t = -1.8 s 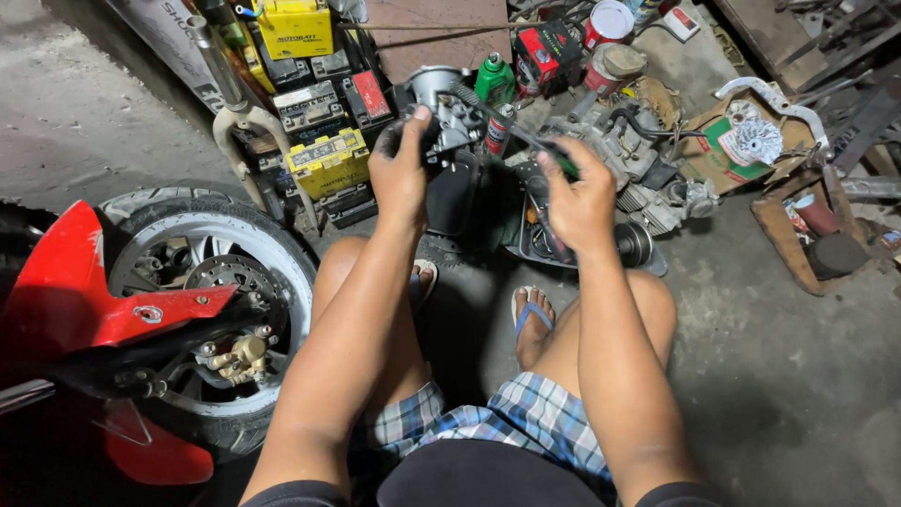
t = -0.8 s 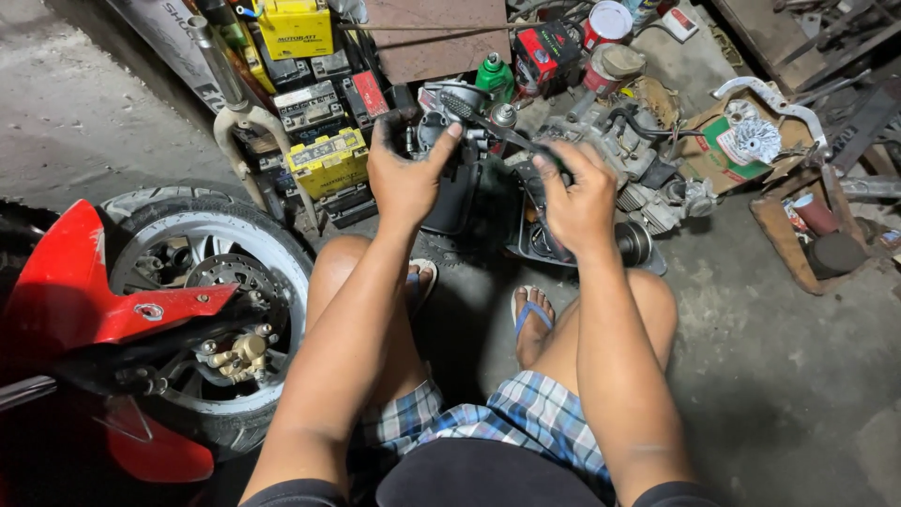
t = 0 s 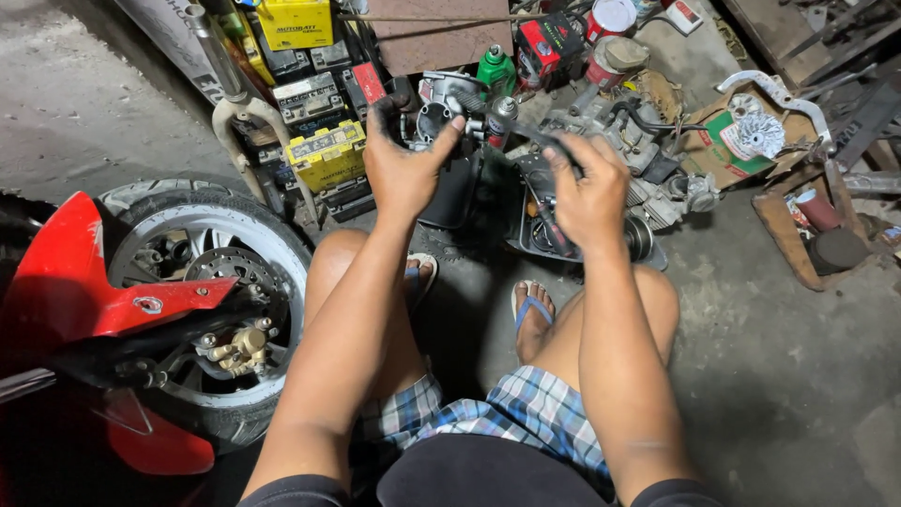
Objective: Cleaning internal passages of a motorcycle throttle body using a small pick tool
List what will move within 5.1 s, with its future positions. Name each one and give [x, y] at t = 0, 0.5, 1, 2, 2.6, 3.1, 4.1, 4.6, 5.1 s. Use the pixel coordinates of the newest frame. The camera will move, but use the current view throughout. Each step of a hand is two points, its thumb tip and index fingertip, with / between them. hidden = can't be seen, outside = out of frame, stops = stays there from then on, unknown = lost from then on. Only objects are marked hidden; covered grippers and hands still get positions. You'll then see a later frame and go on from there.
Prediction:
silver metal throttle body (carburetor): [442, 113] [450, 114] [447, 113] [452, 112] [444, 106] [428, 91] [422, 76] [433, 68] [444, 62]
small brush with green and black handle: [518, 130] [510, 130] [512, 133] [518, 136] [524, 139] [500, 144] [492, 139] [493, 138] [498, 122]
left hand: [462, 120]/[405, 101] [480, 133]/[404, 96] [478, 136]/[396, 94] [474, 129]/[407, 90] [452, 115]/[398, 98] [414, 95]/[409, 110] [409, 86]/[397, 98] [424, 77]/[415, 91] [429, 66]/[424, 83]
right hand: [549, 148]/[548, 137] [538, 152]/[543, 131] [541, 156]/[545, 140] [548, 161]/[550, 149] [553, 166]/[554, 154] [529, 170]/[528, 159] [522, 173]/[517, 160] [521, 163]/[519, 153] [524, 155]/[522, 145]

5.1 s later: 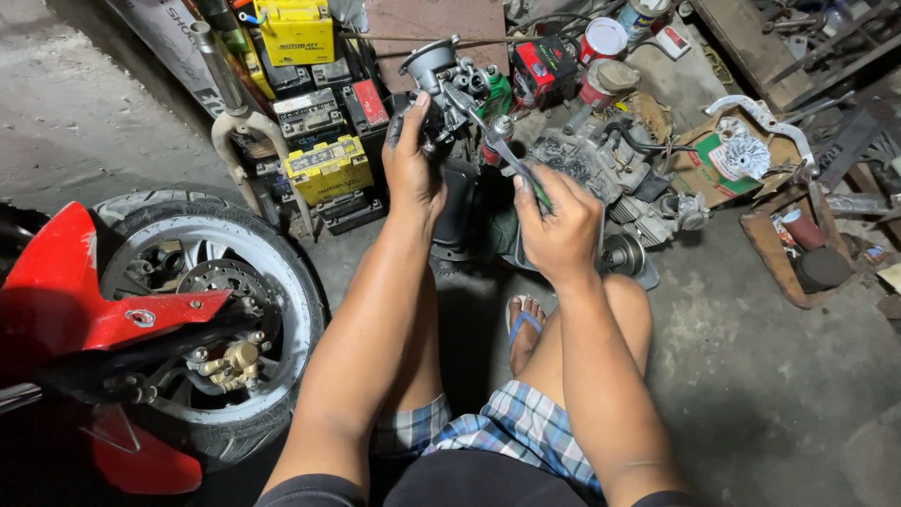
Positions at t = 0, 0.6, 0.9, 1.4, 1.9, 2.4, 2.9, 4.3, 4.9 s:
silver metal throttle body (carburetor): [445, 85] [440, 83] [440, 85] [434, 85] [434, 81] [435, 83] [432, 83] [466, 94] [480, 96]
small brush with green and black handle: [497, 144] [492, 153] [498, 162] [520, 148] [521, 144] [504, 163] [513, 157] [537, 111] [553, 95]
left hand: [430, 89]/[425, 104] [425, 90]/[419, 104] [429, 95]/[418, 106] [421, 86]/[417, 104] [410, 92]/[413, 107] [409, 93]/[411, 106] [405, 97]/[410, 109] [457, 99]/[445, 108] [478, 110]/[446, 111]
right hand: [522, 176]/[520, 166] [521, 182]/[521, 177] [525, 186]/[528, 181] [550, 180]/[545, 172] [550, 176]/[552, 168] [536, 188]/[534, 184] [541, 183]/[540, 178] [526, 150]/[528, 141] [497, 119]/[505, 121]

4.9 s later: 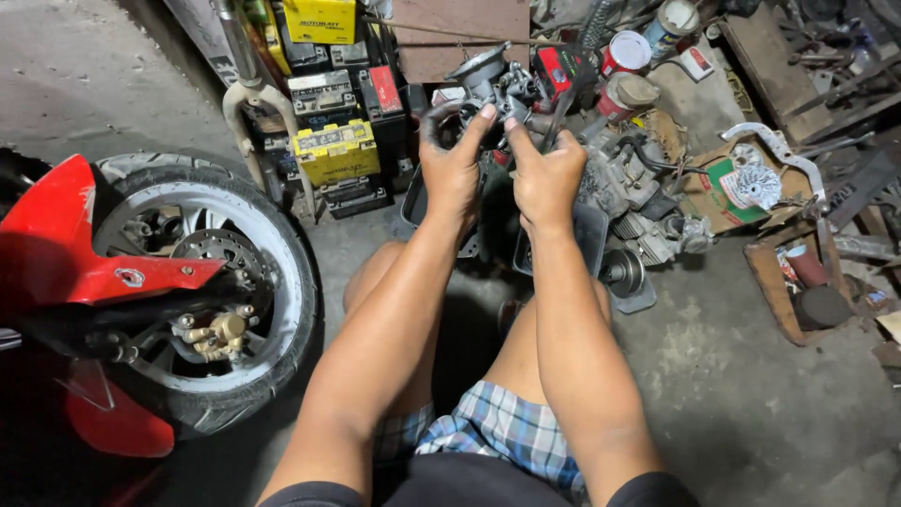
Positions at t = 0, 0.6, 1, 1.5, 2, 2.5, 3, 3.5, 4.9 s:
silver metal throttle body (carburetor): [493, 92] [494, 110] [486, 115] [451, 97] [444, 96] [442, 89] [449, 85] [439, 76] [424, 95]
small brush with green and black handle: [566, 99] [554, 102] [534, 111] [490, 176] [480, 185] [555, 126] [495, 137] [490, 142] [500, 133]
left hand: [488, 106]/[457, 103] [477, 88]/[461, 97] [473, 92]/[460, 105] [415, 78]/[431, 103] [405, 79]/[420, 101] [405, 78]/[411, 98] [444, 82]/[415, 85] [427, 70]/[405, 83] [452, 121]/[381, 106]
right hand: [507, 116]/[515, 120] [504, 127]/[515, 139] [509, 133]/[517, 142] [497, 198]/[509, 193] [490, 198]/[500, 199] [573, 150]/[565, 175] [515, 155]/[513, 169] [511, 160]/[511, 169] [517, 157]/[519, 176]

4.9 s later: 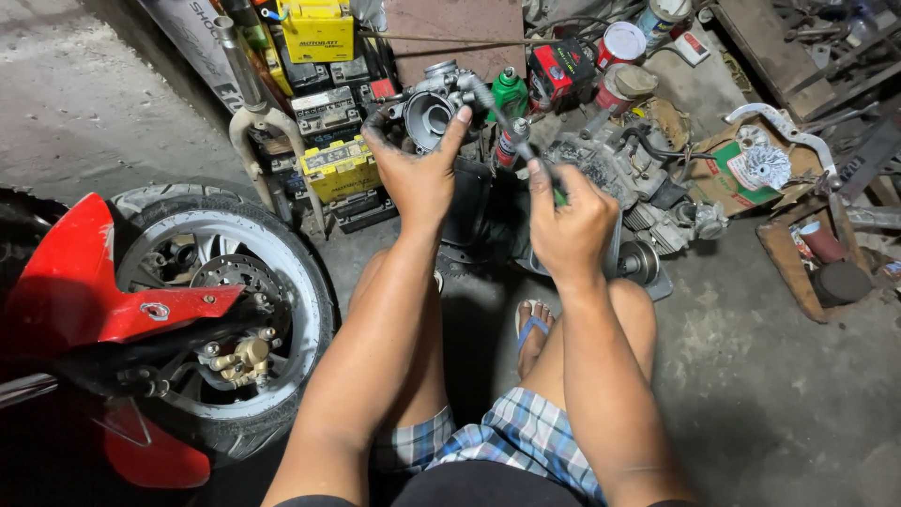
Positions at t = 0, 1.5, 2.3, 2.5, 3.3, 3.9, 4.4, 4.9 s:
silver metal throttle body (carburetor): [435, 108] [460, 108] [447, 108] [450, 108] [457, 111] stops
small brush with green and black handle: [517, 141] [544, 136] [528, 146] [537, 140] [542, 132] stops
left hand: [464, 132]/[392, 123] [490, 138]/[408, 103] [478, 126]/[370, 121] [478, 126]/[372, 120] [482, 137]/[413, 110] [492, 138]/[413, 101] [495, 145]/[421, 110] [489, 141]/[411, 108]
right hand: [536, 164]/[538, 182] [570, 156]/[561, 177] [549, 163]/[556, 176] [559, 161]/[564, 170] [569, 153]/[562, 169] stops

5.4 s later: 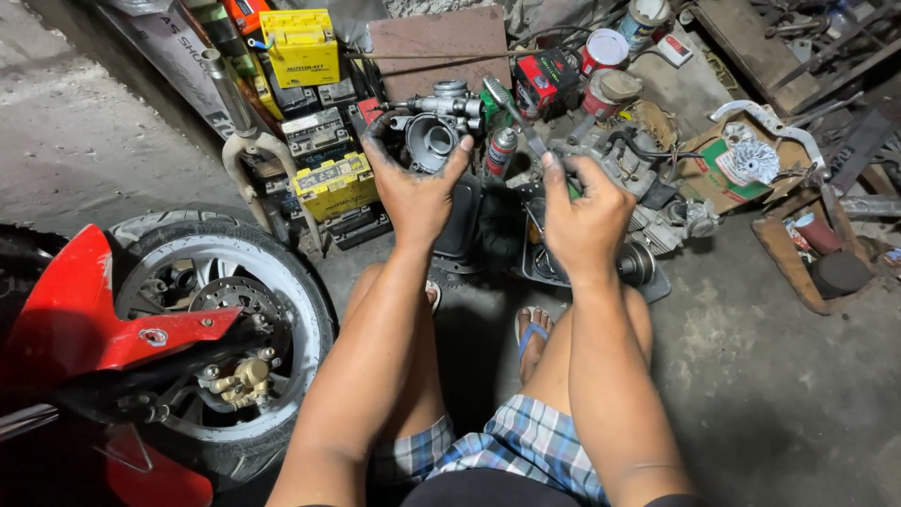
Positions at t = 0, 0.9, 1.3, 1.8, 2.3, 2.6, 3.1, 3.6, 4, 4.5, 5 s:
silver metal throttle body (carburetor): [436, 127] [435, 130] [425, 129] [426, 124] [425, 124] [426, 127] [424, 127] [428, 129] [433, 131] [428, 130] [416, 123]
small brush with green and black handle: [532, 138] [549, 135] [523, 144] [499, 140] [485, 196] [479, 231] [528, 143] [491, 165] [496, 171] [492, 167] [501, 167]
left hand: [463, 161]/[392, 138] [445, 161]/[384, 118] [430, 147]/[382, 123] [401, 123]/[393, 128] [393, 120]/[408, 133] [387, 121]/[402, 136] [388, 118]/[399, 135] [404, 121]/[396, 133] [409, 126]/[398, 139] [404, 125]/[394, 134] [396, 119]/[393, 133]
right hand: [557, 161]/[549, 174] [574, 151]/[570, 162] [542, 155]/[541, 169] [524, 161]/[519, 177] [496, 213]/[508, 208] [487, 233]/[497, 240] [550, 167]/[543, 160] [516, 183]/[521, 187] [516, 182]/[519, 188] [518, 179]/[523, 186] [522, 179]/[531, 186]

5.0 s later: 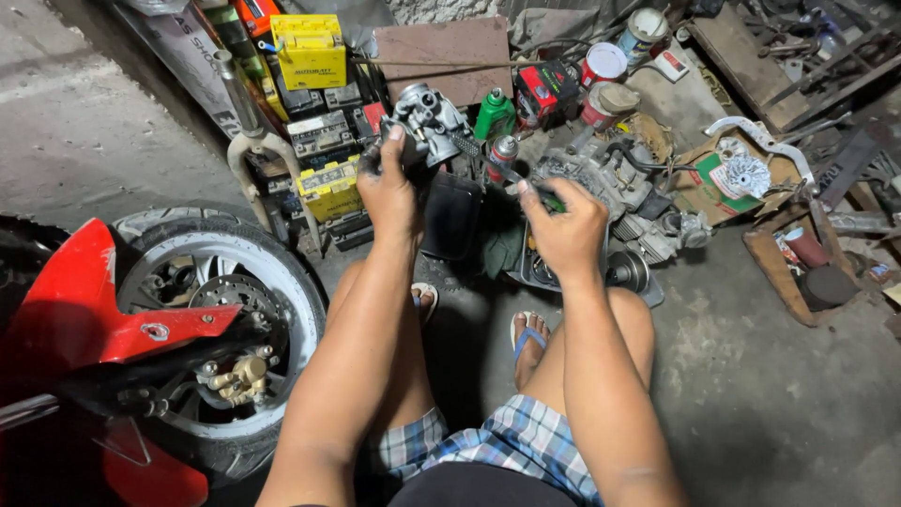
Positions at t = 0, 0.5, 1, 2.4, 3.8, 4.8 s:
small brush with green and black handle: [505, 172] [492, 172] [502, 172] [520, 157] [488, 191] [521, 165]
left hand: [405, 123]/[400, 136] [404, 128]/[401, 140] [388, 126]/[405, 143] [383, 123]/[395, 136] [360, 120]/[397, 128] [377, 130]/[402, 140]
right hand: [525, 185]/[533, 191] [511, 183]/[517, 194] [520, 186]/[528, 198] [540, 172]/[535, 194] [498, 210]/[509, 205] [537, 181]/[535, 185]

